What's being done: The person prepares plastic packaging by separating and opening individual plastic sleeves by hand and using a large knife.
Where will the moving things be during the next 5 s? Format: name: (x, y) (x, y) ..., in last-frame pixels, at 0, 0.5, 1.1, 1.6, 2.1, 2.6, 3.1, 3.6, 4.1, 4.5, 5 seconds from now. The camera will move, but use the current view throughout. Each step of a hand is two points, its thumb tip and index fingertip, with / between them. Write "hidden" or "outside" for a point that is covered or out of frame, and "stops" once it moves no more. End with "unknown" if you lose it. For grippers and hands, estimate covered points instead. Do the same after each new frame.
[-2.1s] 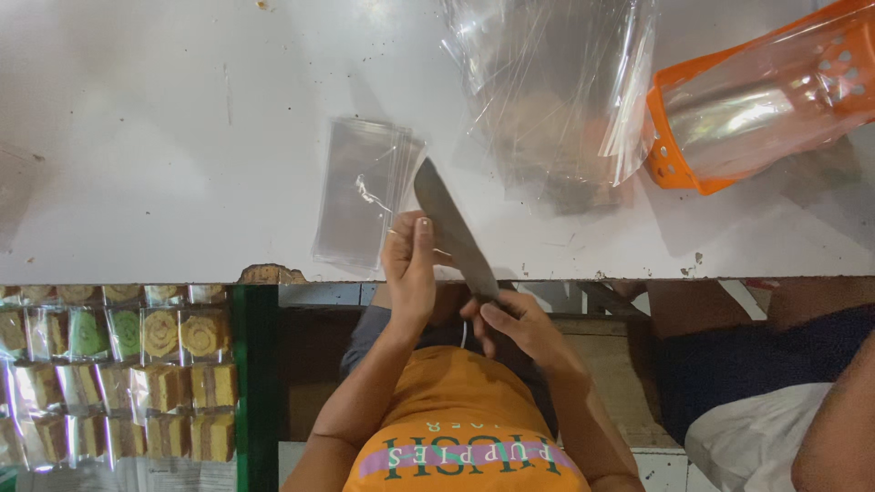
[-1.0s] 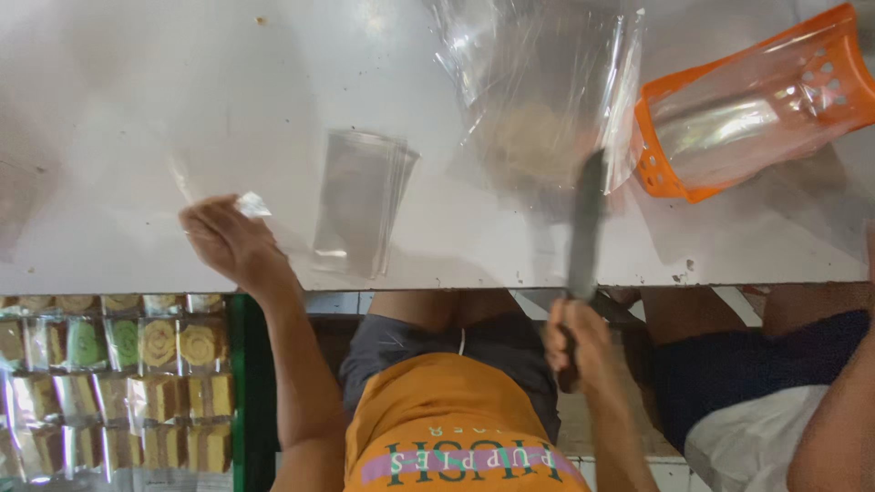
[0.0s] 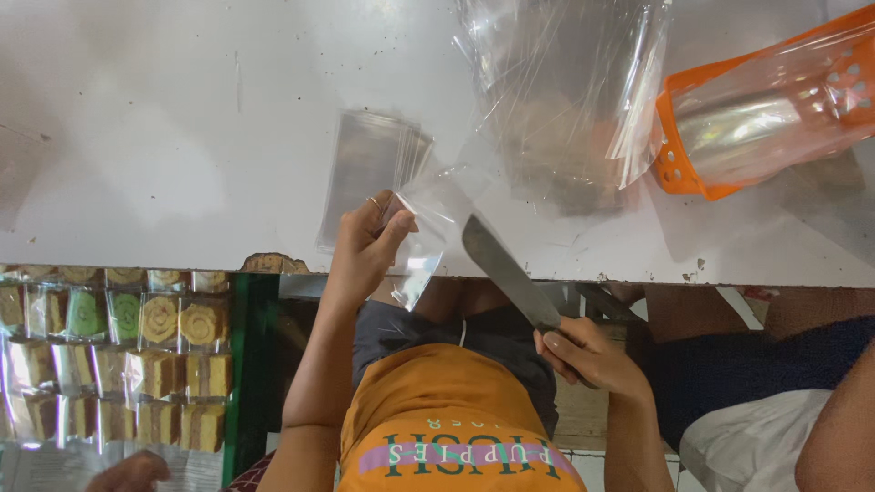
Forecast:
large knife with dark handle: (517, 284) (523, 263) (510, 265) (511, 278) (634, 259) (643, 215) (651, 211) (650, 210) (563, 208) (582, 194) (498, 298)
clear plastic sleeve: (431, 235) (480, 284) (485, 289) (487, 288) (388, 266) (536, 138) (556, 86) hidden hidden hidden hidden
clear plastic sleeve: hidden hidden hidden hidden hidden hidden hidden (360, 188) (452, 292) (487, 291) (367, 130)
left hand: (410, 210)/(414, 230) (464, 278)/(466, 284) (496, 289)/(489, 278) (490, 274)/(477, 278) (389, 273)/(415, 262) (539, 111)/(564, 97) (549, 75)/(535, 8) (376, 205)/(361, 182) (445, 269)/(446, 273) (491, 313)/(485, 300) (433, 198)/(438, 214)
right hand: (545, 332)/(538, 358) (551, 307)/(537, 332) (544, 315)/(525, 338) (542, 329)/(530, 360) (613, 318)/(608, 337) (625, 258)/(599, 276) (629, 261)/(596, 274) (628, 262)/(597, 273) (531, 297)/(518, 275) (505, 270)/(521, 264) (499, 346)/(502, 360)

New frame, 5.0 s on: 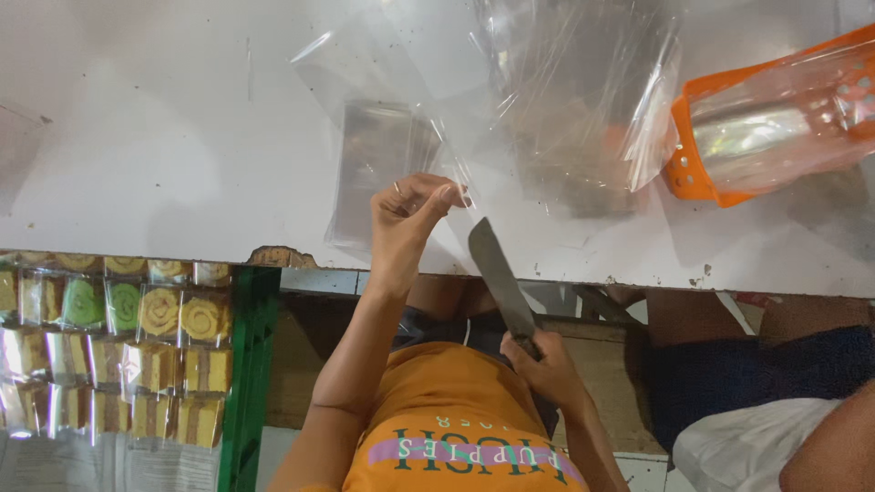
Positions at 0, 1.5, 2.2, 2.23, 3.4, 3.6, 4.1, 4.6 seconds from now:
large knife with dark handle: (506, 294) (483, 263) (483, 256) (481, 257) (484, 259) (486, 251) (483, 254) (632, 261)
clear plastic sleeve: (390, 116) (467, 169) (470, 181) (470, 181) (465, 196) (466, 196) (455, 200) (296, 203)
left hand: (453, 189)/(457, 205) (490, 212)/(491, 189) (498, 221)/(500, 221) (497, 221)/(498, 221) (450, 206)/(458, 195) (455, 211)/(459, 199) (437, 199)/(452, 185) (258, 187)/(297, 195)
right hand: (506, 342)/(508, 356) (481, 316)/(495, 358) (481, 313)/(493, 362) (482, 314)/(493, 362) (489, 315)/(480, 338) (490, 312)/(482, 335) (494, 313)/(482, 339) (585, 307)/(569, 334)

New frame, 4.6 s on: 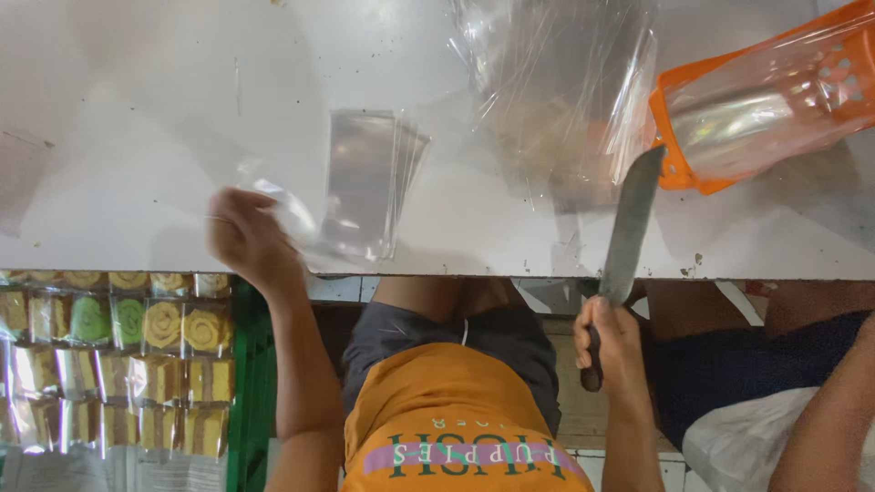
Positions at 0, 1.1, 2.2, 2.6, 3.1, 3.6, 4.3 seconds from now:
large knife with dark handle: (623, 253) (505, 271) (468, 296) (495, 246) (486, 246) (479, 246) (539, 250)
clear plastic sleeve: (287, 212) (381, 154) (374, 161) (481, 243) (464, 210) (453, 216) (409, 265)
left hand: (249, 198)/(288, 205) (415, 179)/(428, 185) (415, 184)/(424, 184) (483, 247)/(483, 244) (452, 211)/(462, 225) (437, 214)/(453, 229) (384, 193)/(399, 226)
right hand: (580, 301)/(566, 329) (500, 324)/(502, 349) (484, 335)/(486, 354) (499, 302)/(515, 337) (481, 301)/(502, 343) (496, 309)/(473, 303) (530, 309)/(540, 358)

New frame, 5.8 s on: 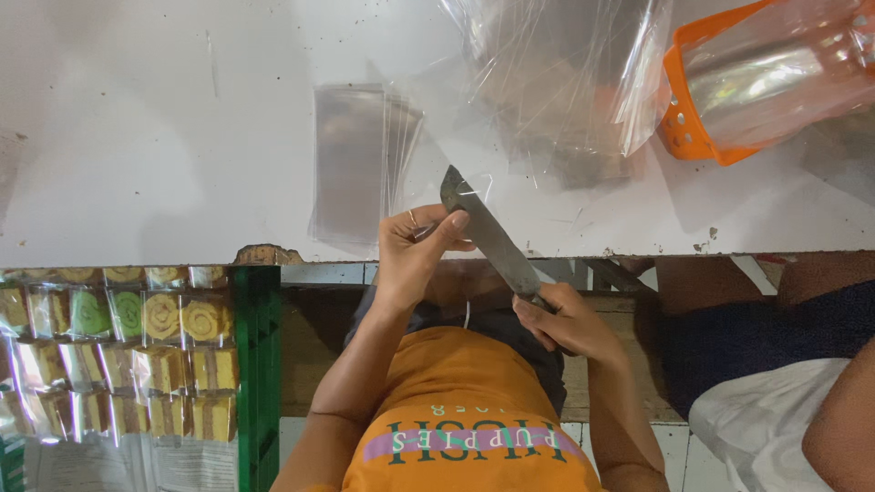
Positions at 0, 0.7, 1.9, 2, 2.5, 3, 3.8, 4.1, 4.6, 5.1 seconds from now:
large knife with dark handle: (498, 250) (496, 259) (671, 162) (692, 165) (704, 164) (690, 170) (697, 174) (694, 174) (641, 191) (532, 221)
clear plastic sleeve: (444, 212) (452, 255) (545, 34) (549, 15) (551, 7) hidden hidden hidden hidden hidden
clear plastic sleeve: hidden hidden hidden hidden hidden hidden hidden (350, 163) (327, 190) (344, 194)
left hand: (468, 215)/(469, 215) (462, 235)/(457, 240) outside outside outside (459, 135)/(429, 104) (429, 167)/(426, 148) (356, 174)/(336, 175) (359, 197)/(351, 166) (335, 181)/(347, 173)
right hand: (512, 303)/(533, 338) (521, 306)/(538, 341) (628, 217)/(609, 239) (639, 216)/(613, 243) (647, 214)/(620, 250) (633, 223)/(610, 239) (630, 227)/(608, 242) (631, 225)/(610, 241) (575, 251)/(561, 272) (507, 276)/(499, 291)

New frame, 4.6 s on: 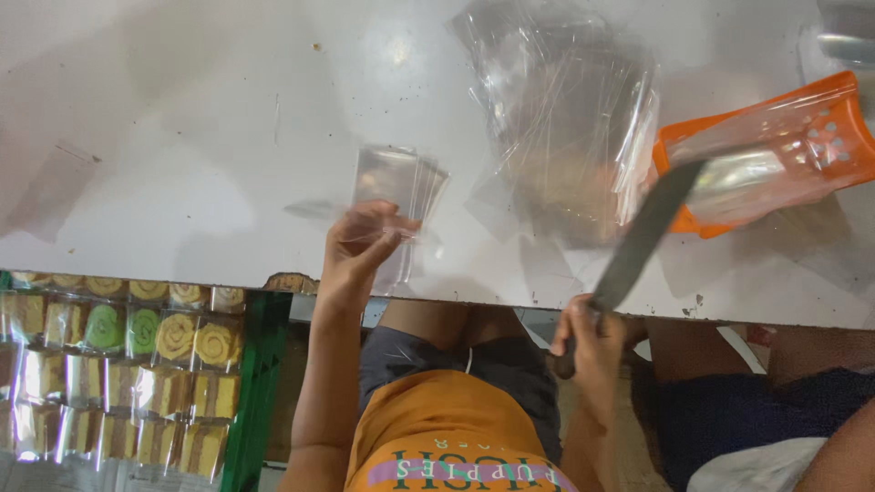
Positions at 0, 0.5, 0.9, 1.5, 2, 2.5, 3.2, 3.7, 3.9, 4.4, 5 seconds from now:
large knife with dark handle: (634, 253) (538, 272) (519, 282) (476, 326) (500, 276) (491, 279) (637, 281) (554, 227) (537, 229) (490, 309) (500, 286)
clear plastic sleeve: (369, 225) (381, 231) (413, 218) (406, 178) (489, 243) (471, 237) (306, 248) (472, 253) (489, 264) (442, 182) (467, 226)
left hand: (396, 234)/(392, 208) (375, 219)/(385, 214) (401, 199)/(409, 216) (406, 188)/(409, 189) (494, 255)/(486, 243) (449, 224)/(473, 231) (272, 216)/(294, 208) (463, 271)/(471, 255) (500, 280)/(509, 260) (458, 220)/(437, 182) (477, 245)/(456, 196)
right hand: (577, 301)/(563, 320) (514, 320)/(505, 334) (498, 335)/(496, 357) (481, 373)/(487, 385) (486, 328)/(488, 363) (487, 332)/(480, 357) (592, 322)/(581, 350) (513, 272)/(512, 269) (513, 292)/(491, 296) (502, 362)/(488, 365) (506, 340)/(490, 348)

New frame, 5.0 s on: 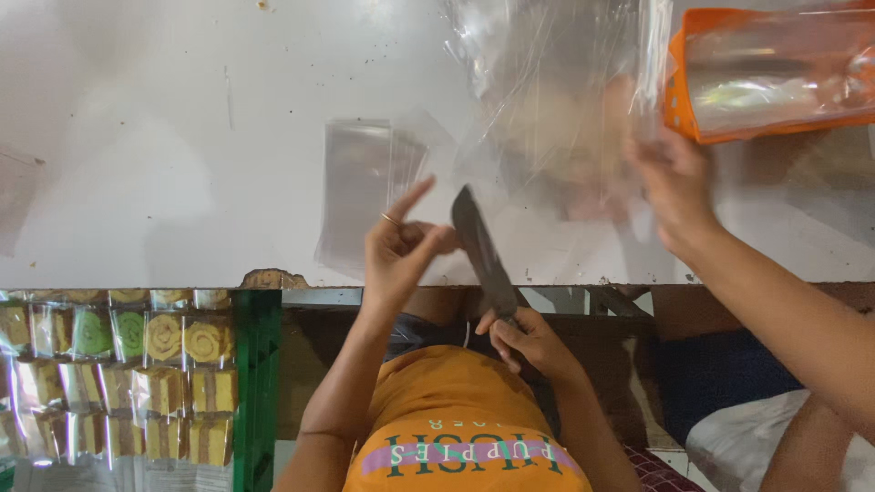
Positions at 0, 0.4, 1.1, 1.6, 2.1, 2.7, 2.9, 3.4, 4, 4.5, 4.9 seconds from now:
large knife with dark handle: (488, 267) (491, 261) (488, 250) (550, 258) (489, 287) (498, 284) (508, 287) (523, 291) (508, 288) (541, 266) (617, 212)
clear plastic sleeve: (444, 212) (469, 247) (454, 230) (340, 242) (393, 225) (436, 274) (430, 273) (436, 293) (444, 303) (435, 320) (483, 133)
left hand: (456, 233)/(430, 179) (486, 264)/(479, 224) (445, 214)/(455, 214) (301, 205)/(318, 215) (386, 196)/(376, 217) (442, 249)/(431, 248) (435, 251)/(431, 255) (443, 251)/(444, 256) (461, 291)/(461, 288) (448, 315)/(445, 318) (471, 113)/(466, 138)
right hand: (497, 322)/(481, 331) (498, 314)/(490, 344) (487, 308)/(473, 333) (543, 310)/(533, 346) (512, 333)/(506, 356) (521, 332)/(518, 354) (536, 331)/(528, 358) (550, 338)/(543, 361) (542, 326)/(529, 346) (576, 320)/(558, 324) (605, 265)/(590, 285)

